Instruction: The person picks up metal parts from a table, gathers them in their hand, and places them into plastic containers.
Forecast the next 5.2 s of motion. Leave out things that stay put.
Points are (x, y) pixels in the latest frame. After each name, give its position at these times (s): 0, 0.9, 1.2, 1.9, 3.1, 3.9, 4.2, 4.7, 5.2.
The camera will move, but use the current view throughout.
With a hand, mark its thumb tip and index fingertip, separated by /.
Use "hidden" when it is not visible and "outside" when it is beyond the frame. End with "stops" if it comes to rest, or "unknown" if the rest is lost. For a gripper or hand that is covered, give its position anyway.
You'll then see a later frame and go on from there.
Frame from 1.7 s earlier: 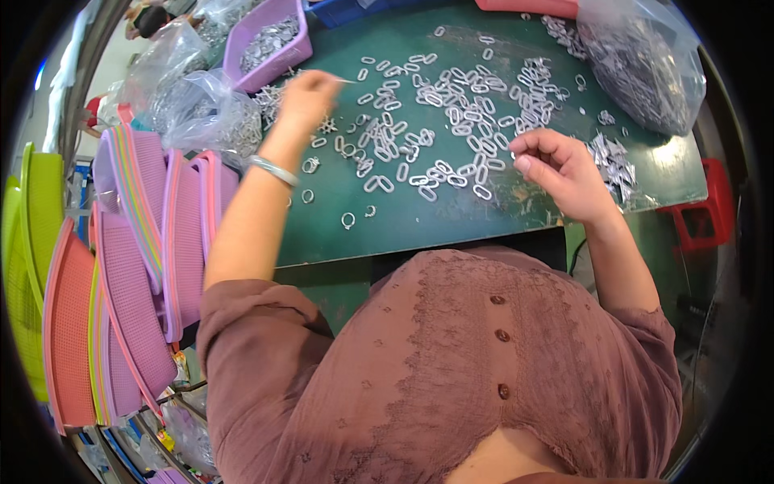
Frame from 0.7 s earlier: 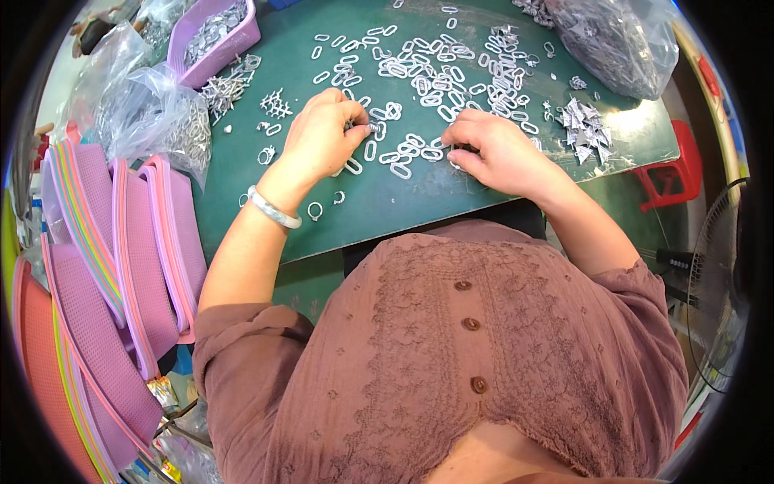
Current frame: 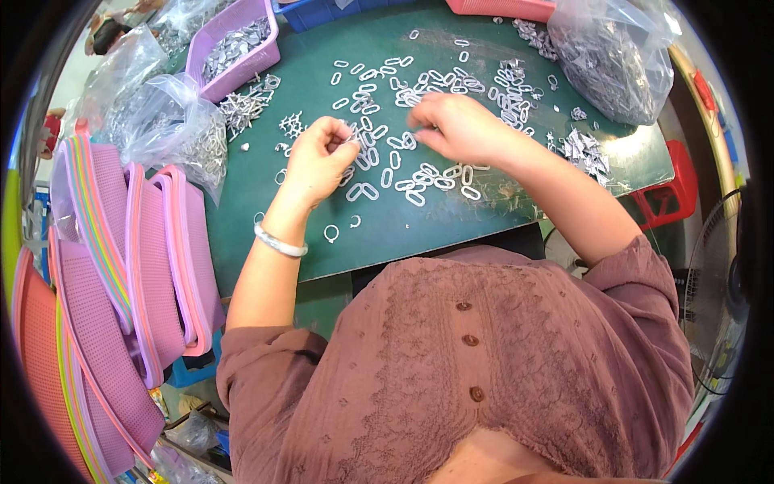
chunky silver ring: (353, 131) (256, 166) (252, 166) (243, 166) (256, 165) (262, 177) (263, 173) (293, 144) hidden
left hand: (356, 143)/(352, 140) (250, 143)/(253, 134) (244, 144)/(248, 138) (226, 145)/(234, 140) (246, 141)/(253, 136) (252, 153)/(258, 147) (254, 151)/(261, 146) (240, 128)/(283, 105) (270, 145)/(309, 132)

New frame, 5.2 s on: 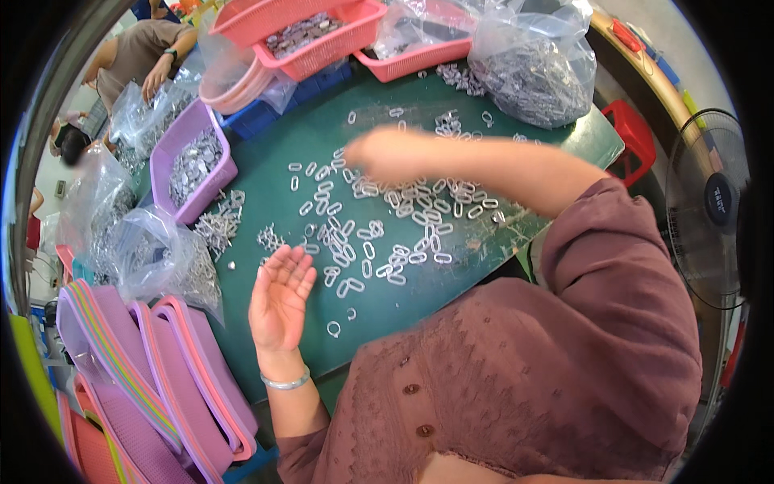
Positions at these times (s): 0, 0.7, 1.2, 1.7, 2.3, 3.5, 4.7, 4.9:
small heart-shaped metal piece: (497, 218) (497, 218) (497, 218) (497, 218) (497, 218) (497, 218) (493, 212) (491, 191)
left hand: (257, 270)/(286, 248) (315, 282)/(314, 268) (326, 282)/(320, 268) (324, 281)/(322, 268) (328, 281)/(322, 267) (326, 280)/(322, 267) (343, 282)/(333, 266) (343, 282)/(334, 266)
right hand: (370, 175)/(352, 165) (421, 146)/(410, 133) (422, 118)/(419, 115) (448, 120)/(437, 113) (446, 106)/(441, 106) (457, 116)/(452, 109) (503, 217)/(497, 209) (499, 191)/(497, 187)

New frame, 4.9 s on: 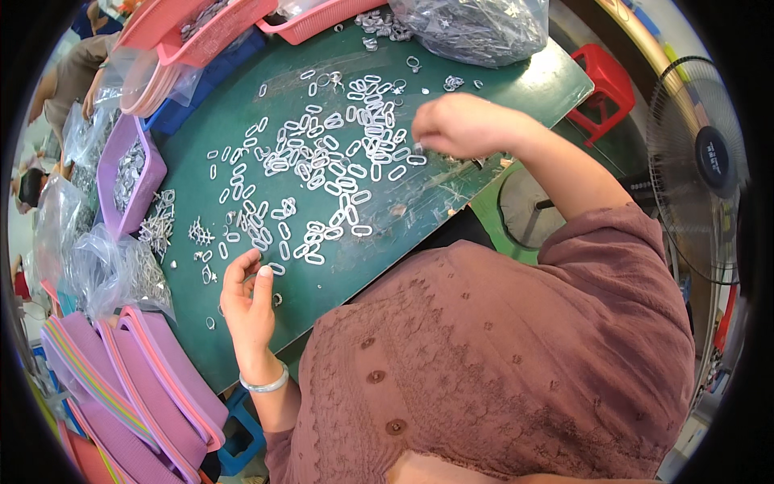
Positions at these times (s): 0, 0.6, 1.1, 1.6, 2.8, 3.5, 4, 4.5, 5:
small heart-shaped metal piece: (418, 146) (435, 105) (435, 105) (435, 105) hidden hidden hidden hidden hidden
right hand: (428, 145)/(427, 140) (465, 81)/(460, 79) (459, 147)/(454, 120) (487, 117)/(480, 98) (408, 105)/(401, 99) (405, 127)/(397, 122) (408, 140)/(407, 132) (440, 144)/(433, 140) (442, 140)/(436, 134)

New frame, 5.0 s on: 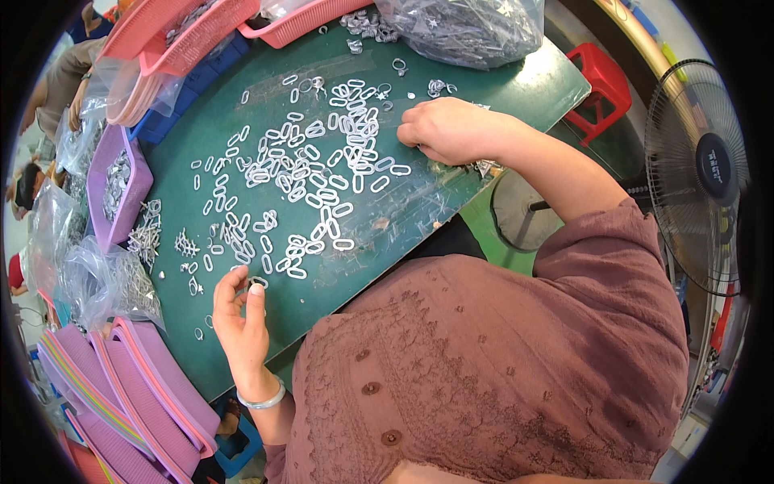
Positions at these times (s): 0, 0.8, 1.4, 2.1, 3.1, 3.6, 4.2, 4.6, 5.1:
right hand: (429, 147)/(422, 141) (423, 130)/(418, 123) (400, 105)/(399, 96) (392, 79)/(390, 78) (383, 115)/(372, 103) (371, 153)/(358, 137) (369, 172)/(359, 161) (370, 162)/(363, 155) (363, 179)/(353, 157)

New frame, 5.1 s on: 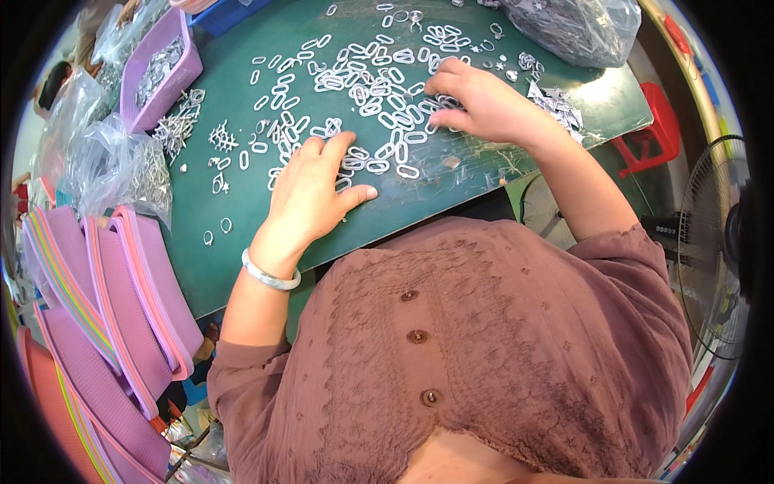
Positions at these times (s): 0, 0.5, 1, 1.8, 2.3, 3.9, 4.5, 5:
bunch of oval metal links: hidden (348, 165) (329, 167) (331, 156) (277, 170) hidden (222, 151) (222, 150)
left hand: (358, 179)/(350, 139) (352, 166)/(339, 164) (327, 149)/(331, 151) (305, 125)/(334, 117) (259, 143)/(280, 141) unknown
right hand: (441, 117)/(437, 94) (412, 146)/(405, 111) (394, 153)/(382, 134) (327, 130)/(308, 117) (327, 68)/(326, 62) (376, 58)/(364, 63) (386, 72)/(389, 70) (395, 63)/(389, 58)

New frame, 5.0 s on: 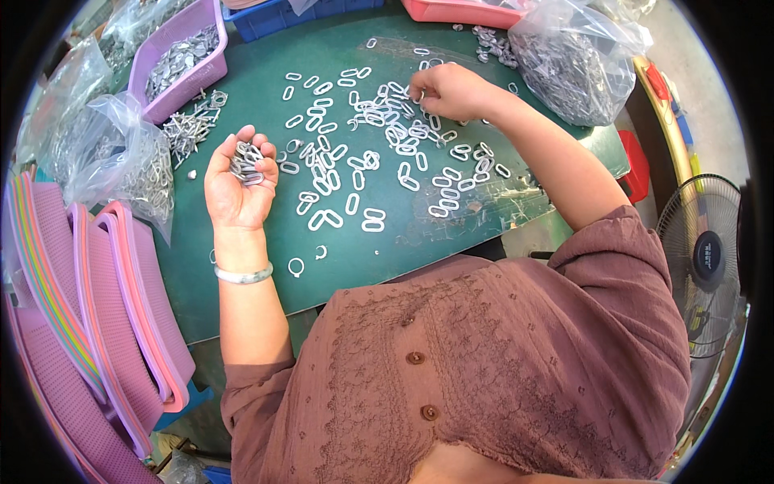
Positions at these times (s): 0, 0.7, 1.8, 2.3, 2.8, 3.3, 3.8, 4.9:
bunch of oval metal links: (247, 162) (247, 163) hidden (251, 163) (251, 162) (249, 162) hidden (219, 163)
right hand: (427, 107)/(421, 102) (392, 93)/(388, 89) (376, 101)/(375, 96) (376, 108)/(372, 102) (374, 85)/(369, 83) (363, 93)/(371, 87) (367, 93)/(368, 90) (322, 149)/(314, 146)

